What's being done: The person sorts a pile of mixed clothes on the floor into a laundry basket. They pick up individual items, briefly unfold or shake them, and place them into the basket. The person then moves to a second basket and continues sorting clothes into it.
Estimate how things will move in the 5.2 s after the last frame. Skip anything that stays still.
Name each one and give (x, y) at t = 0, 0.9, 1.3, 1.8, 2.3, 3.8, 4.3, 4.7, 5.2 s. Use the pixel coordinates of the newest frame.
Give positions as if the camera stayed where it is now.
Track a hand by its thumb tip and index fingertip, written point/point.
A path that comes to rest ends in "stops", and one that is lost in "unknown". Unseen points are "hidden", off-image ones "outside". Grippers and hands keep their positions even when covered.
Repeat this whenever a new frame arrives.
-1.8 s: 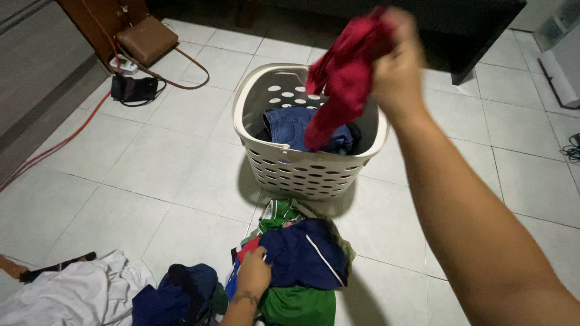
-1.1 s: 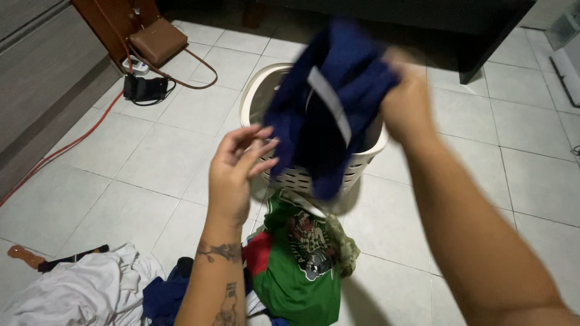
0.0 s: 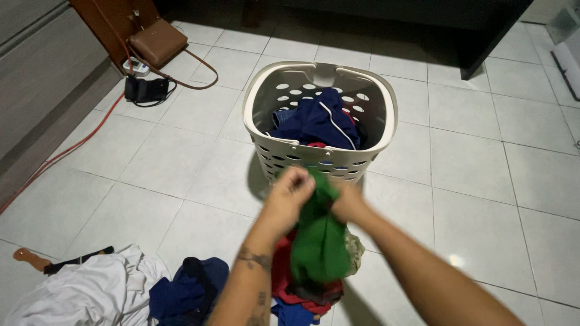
white plastic laundry basket: (319, 129) (312, 128) (317, 136) (314, 136) (314, 136) (302, 142) (301, 139) (301, 141) (299, 145)
green printed jersey: (319, 231) (309, 121) (257, 157) stops
red and black garment: (299, 281) (293, 266) (303, 268) (303, 128) (314, 125) stops
royal blue garment: (292, 313) (292, 313) (292, 313) (292, 313) (279, 278) (288, 133) (281, 170) stops
multicolored printed garment: hidden (302, 254) (302, 254) (302, 254) (302, 254) (302, 254) (302, 254) (296, 266) (292, 243)
left hand: (310, 183)/(310, 183) (283, 280)/(261, 242) (285, 249)/(276, 247) (264, 161)/(261, 142) (285, 280)/(272, 244) (284, 171)/(280, 140) (282, 173)/(281, 144) (280, 171)/(281, 147) (288, 164)/(288, 146)
right hand: (319, 198)/(317, 185) (311, 155)/(309, 148) (318, 175)/(319, 166) (347, 121)/(344, 97) (304, 190)/(309, 152) (296, 178)/(287, 150) (307, 153)/(304, 147) (303, 269)/(311, 246) (302, 222)/(303, 222)

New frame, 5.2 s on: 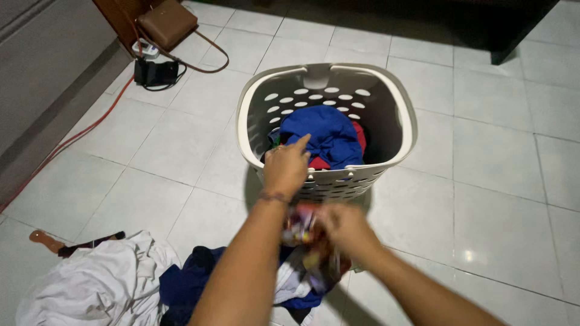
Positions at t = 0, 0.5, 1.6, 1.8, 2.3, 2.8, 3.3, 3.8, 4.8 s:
multicolored printed garment: (313, 240) (344, 65) (333, 119) (312, 103) stops
camouflage garment: (355, 254) (355, 254) (350, 223) (346, 209) (357, 52) (322, 131) stops
blue and white shorts: (295, 283) (295, 283) (295, 283) (295, 283) (295, 283) (295, 283) (296, 272) (305, 248) (347, 62)
left hand: (308, 153)/(309, 134) (279, 216)/(284, 207) (336, 219)/(330, 219) (328, 187)/(326, 189) (300, 90)/(289, 48) (270, 221)/(272, 216) (288, 266)/(278, 253) (279, 224)/(283, 215) (252, 61)/(251, 48)
right hand: (320, 215)/(322, 214) outside (321, 153)/(326, 133) (332, 139)/(328, 128) (371, 66)/(371, 6) (311, 154)/(319, 128) (317, 150)/(321, 138) (310, 184)/(296, 158) (427, 12)/outside

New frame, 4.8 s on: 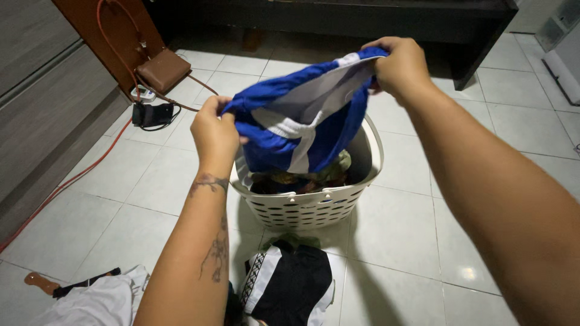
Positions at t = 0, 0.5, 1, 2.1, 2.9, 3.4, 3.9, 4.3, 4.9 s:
blue and white shorts: (304, 113) (296, 159) (272, 173) (272, 173) (272, 173) (272, 173) (272, 173) hidden hidden
black and white shorts: (290, 285) (290, 285) (291, 290) (293, 121) (296, 150) (296, 150) (296, 150) (296, 150) hidden
blue and purple printed garment: hidden hidden hidden (271, 296) (288, 291) (273, 249) (221, 51) (283, 154) (273, 166)
olive green printed shirt: (295, 242) (295, 242) (295, 242) (295, 242) (295, 242) (303, 282) (349, 80) (335, 127) (326, 155)
left hand: (232, 110)/(232, 100) (275, 228)/(267, 238) (276, 302)/(251, 281) (224, 201)/(223, 189) (286, 284)/(265, 267) (261, 233)/(270, 205) (168, 63)/(133, 22) (270, 157)/(246, 124) (304, 192)/(301, 158)
right hand: (376, 64)/(368, 50) (293, 190)/(300, 163) (292, 191)/(301, 181) (325, 98)/(313, 60) (302, 184)/(304, 165) (294, 207)/(281, 192) outside unknown

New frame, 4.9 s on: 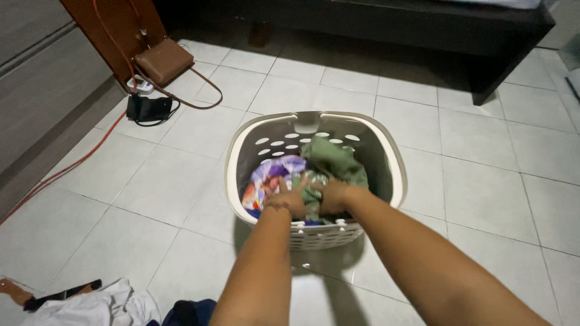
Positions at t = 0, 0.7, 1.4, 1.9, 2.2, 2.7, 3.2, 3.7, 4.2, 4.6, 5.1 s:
white plastic laundry basket: (315, 181) (313, 185) (311, 193) (287, 258) (284, 254) (284, 254) (284, 254) (284, 254) (284, 254) (279, 255) (279, 305)
blue and purple printed garment: (275, 184) (263, 193) (264, 321) (264, 321) (264, 321) (264, 321) (264, 321) (264, 321) (264, 321) (264, 321) hidden
olive green printed shirt: (333, 172) (317, 189) (317, 189) (317, 189) (317, 189) (317, 189) (317, 189) (317, 189) (317, 189) (317, 189) hidden
bundle of dark navy clothes: (188, 314) (188, 314) outside outside outside outside (87, 325) (285, 235) (286, 221) (284, 225) (278, 235)
left hand: (308, 214)/(306, 176) (294, 194)/(289, 174) outside outside outside outside outside/(98, 287) (295, 242)/(253, 199) (295, 246)/(270, 210) (285, 245)/(267, 214) (196, 321)/(189, 300)
right hand: (314, 213)/(308, 181) (303, 211)/(308, 213) (326, 227)/(340, 231) outside outside outside outside/(153, 286) (291, 238)/(324, 195) (291, 245)/(300, 217) (291, 303)/(297, 296) (259, 314)/(287, 305)

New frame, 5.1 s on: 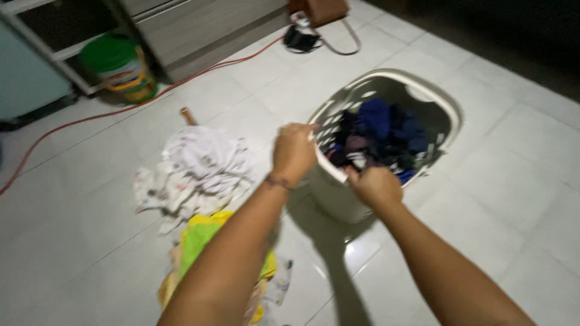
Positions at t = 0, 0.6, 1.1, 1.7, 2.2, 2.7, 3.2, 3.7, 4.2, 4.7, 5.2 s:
white plastic laundry basket: (381, 145) (372, 149) (324, 162) stops
lime green garment: (201, 246) (241, 249) (204, 162) (311, 146) (294, 165) (274, 180) stops
bright yellow shirt: (222, 249) (222, 249) (222, 249) (230, 256) (229, 240) (236, 95) (330, 163) (330, 174) (335, 173) (315, 171) (315, 171)
peach garment: (254, 294) (254, 294) (254, 294) (254, 294) (254, 294) (254, 294) (254, 294) (254, 294) (222, 275) (224, 284) (241, 119)
left hand: (313, 143)/(315, 130) (233, 258)/(236, 242) (208, 132)/(213, 136) (243, 220)/(229, 203) (219, 221)/(216, 214) (231, 60)/(249, 36) (300, 147)/(297, 107) (238, 176)/(242, 166) (217, 259)/(218, 251) (224, 226)/(219, 226) (167, 157)/(168, 149)
right hand: (347, 168)/(364, 180) (322, 186)/(339, 185) (253, 198)/(274, 175) (328, 146)/(325, 118) (292, 191)/(296, 162) (293, 87)/(289, 71) (362, 127)/(351, 101) (302, 189)/(320, 154) (315, 185)/(334, 154) (270, 166)/(268, 143) (279, 111)/(278, 90)

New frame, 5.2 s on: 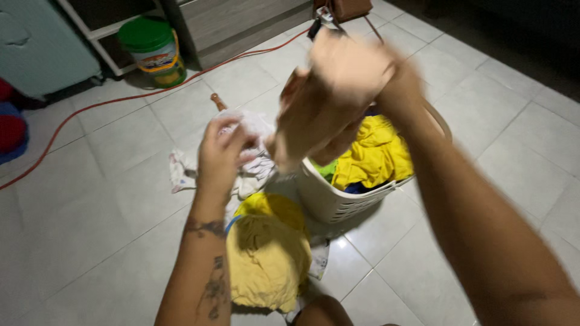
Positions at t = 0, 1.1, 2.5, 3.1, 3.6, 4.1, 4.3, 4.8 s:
white plastic laundry basket: (370, 161) (422, 145) (515, 147) stops
peach garment: (331, 98) (549, 122) (549, 122) (549, 122) (549, 122) (549, 122) (549, 122) hidden
pale yellow garment: (267, 263) (323, 214) (374, 193) (552, 73) (512, 155) (492, 157) (510, 148) (510, 148)
mustard garment: hidden (283, 204) (283, 204) (283, 204) (349, 204) (350, 202) (365, 186) (408, 147)
left hand: (243, 138)/(238, 132) (295, 204)/(292, 204) (353, 173)/(344, 174) (373, 121)/(371, 113) (340, 195)/(329, 167) (343, 172)/(338, 164) (366, 148)/(360, 143) (386, 129)/(368, 108)
right hand: (345, 96)/(344, 78) (437, 215)/(442, 209) (369, 208)/(376, 184) outside (504, 152)/(518, 124) (456, 183)/(469, 161) (452, 144)/(463, 135) (459, 121)/(443, 121)

